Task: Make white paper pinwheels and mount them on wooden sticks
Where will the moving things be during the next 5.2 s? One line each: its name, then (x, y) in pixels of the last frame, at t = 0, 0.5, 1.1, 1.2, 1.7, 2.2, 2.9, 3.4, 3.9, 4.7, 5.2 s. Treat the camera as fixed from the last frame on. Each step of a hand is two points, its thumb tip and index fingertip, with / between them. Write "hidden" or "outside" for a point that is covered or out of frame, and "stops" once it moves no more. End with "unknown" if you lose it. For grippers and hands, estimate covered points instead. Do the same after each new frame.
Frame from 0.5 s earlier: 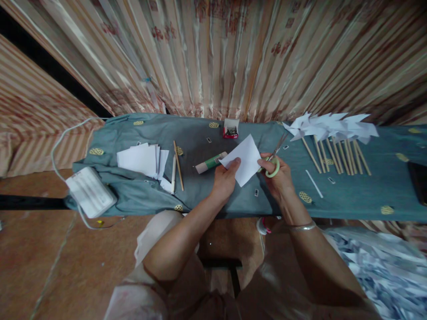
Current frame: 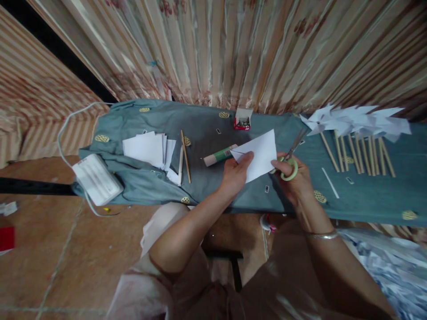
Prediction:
square sheet of white paper: (257, 155) (256, 155) (260, 155) (263, 155) (265, 154) (265, 154) (263, 152) (264, 153) (259, 145) (245, 133) (246, 133)
scissors with pale green handles: (290, 157) (290, 158) (301, 156) (302, 155) (305, 154) (301, 156) (302, 156) (298, 158) (284, 167) (264, 181) (260, 180)
left hand: (255, 152)/(256, 158) (255, 150)/(254, 151) (262, 151)/(259, 152) (264, 153)/(260, 154) (268, 153)/(261, 155) (266, 153)/(261, 154) (267, 152)/(260, 151) (264, 153)/(260, 151) (259, 145)/(255, 145) (242, 134)/(241, 135) (243, 135)/(243, 135)
right hand: (270, 162)/(276, 156) (272, 161)/(276, 157) (281, 159)/(284, 155) (282, 159)/(286, 154) (286, 156)/(289, 152) (283, 158)/(284, 154) (283, 158)/(284, 154) (281, 161)/(282, 157) (271, 169)/(269, 169) (254, 189)/(249, 181) (250, 192)/(247, 184)

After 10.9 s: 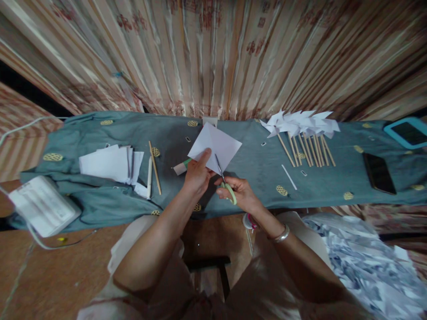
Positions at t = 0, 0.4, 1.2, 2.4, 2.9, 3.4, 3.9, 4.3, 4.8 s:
square sheet of white paper: (215, 148) (215, 147) (214, 147) (200, 140) (230, 166) (231, 174) (230, 174) (227, 175) (242, 179)
scissors with pale green handles: (224, 180) (224, 180) (224, 180) (233, 184) (260, 158) (253, 158) (253, 154) (249, 155) (270, 162)
left hand: (213, 147)/(212, 150) (214, 148)/(211, 150) (214, 146)/(211, 149) (201, 141)/(197, 142) (228, 164)/(225, 163) (233, 172)/(227, 176) (228, 178)/(223, 179) (225, 183)/(220, 183) (233, 193)/(223, 197)
right hand: (215, 194)/(217, 187) (214, 194)/(217, 187) (214, 193)/(216, 187) (226, 196)/(225, 192) (252, 159)/(246, 157) (241, 162)/(243, 158) (239, 162)/(241, 155) (235, 164)/(238, 158) (255, 168)/(257, 162)

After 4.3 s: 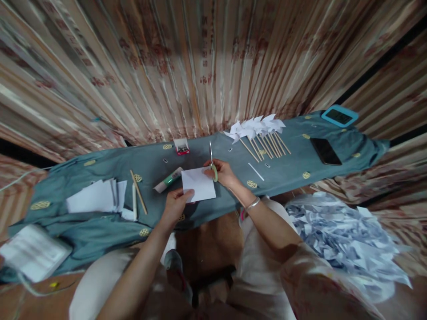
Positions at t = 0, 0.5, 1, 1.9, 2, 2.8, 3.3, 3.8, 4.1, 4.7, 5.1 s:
square sheet of white paper: (199, 184) (210, 184) (194, 183) (191, 172) (191, 174) (192, 177) (179, 169) (173, 165) stops
scissors with pale green handles: (212, 164) (227, 165) (208, 164) (211, 162) (211, 162) (211, 166) (203, 174) (194, 190) stops
left hand: (197, 190)/(195, 192) (201, 196)/(198, 203) (179, 199)/(181, 204) (180, 174)/(188, 173) (179, 174)/(187, 174) (186, 177)/(189, 176) (171, 172)/(174, 170) (165, 169)/(171, 163) stops
right hand: (201, 173)/(206, 168) (215, 173)/(219, 167) (196, 172)/(202, 167) (201, 168)/(204, 164) (201, 170)/(204, 166) (201, 171)/(204, 169) (196, 176)/(196, 178) (188, 198)/(191, 199) (188, 200)/(191, 201) stops

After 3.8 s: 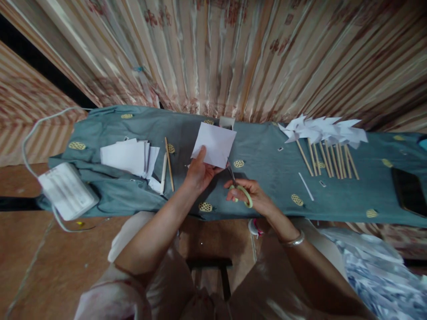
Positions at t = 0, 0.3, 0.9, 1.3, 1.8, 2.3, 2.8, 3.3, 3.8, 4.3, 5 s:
square sheet of white paper: (214, 145) (214, 145) (215, 145) (215, 145) (215, 146) (217, 147) (219, 150) stops
left hand: (205, 147)/(212, 142) (205, 147)/(209, 141) (205, 147)/(209, 142) (205, 147)/(208, 142) (206, 148)/(210, 143) (208, 149)/(211, 144) (210, 152)/(214, 147) (212, 153)/(218, 150) stops

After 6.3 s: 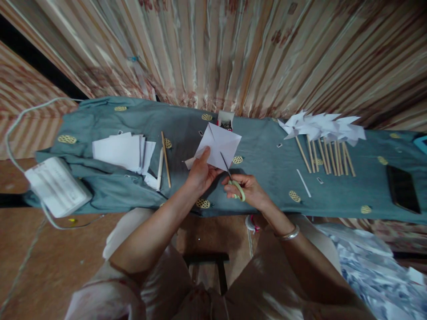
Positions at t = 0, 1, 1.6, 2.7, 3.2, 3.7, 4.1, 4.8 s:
square sheet of white paper: (218, 147) (231, 160) (232, 156) (215, 140) stops
scissors with pale green handles: (231, 178) (267, 160) (264, 160) (240, 178) (238, 180) stops
left hand: (210, 146)/(215, 144) (224, 155)/(226, 153) (222, 148)/(232, 150) (214, 142)/(219, 141) (215, 144)/(222, 143) (215, 144)/(221, 144) (212, 145)/(220, 142) (211, 146)/(219, 141)
right hand: (223, 190)/(225, 188) (255, 159)/(253, 161) (249, 163)/(252, 159) (233, 184)/(231, 187) (231, 189)/(230, 191) stops

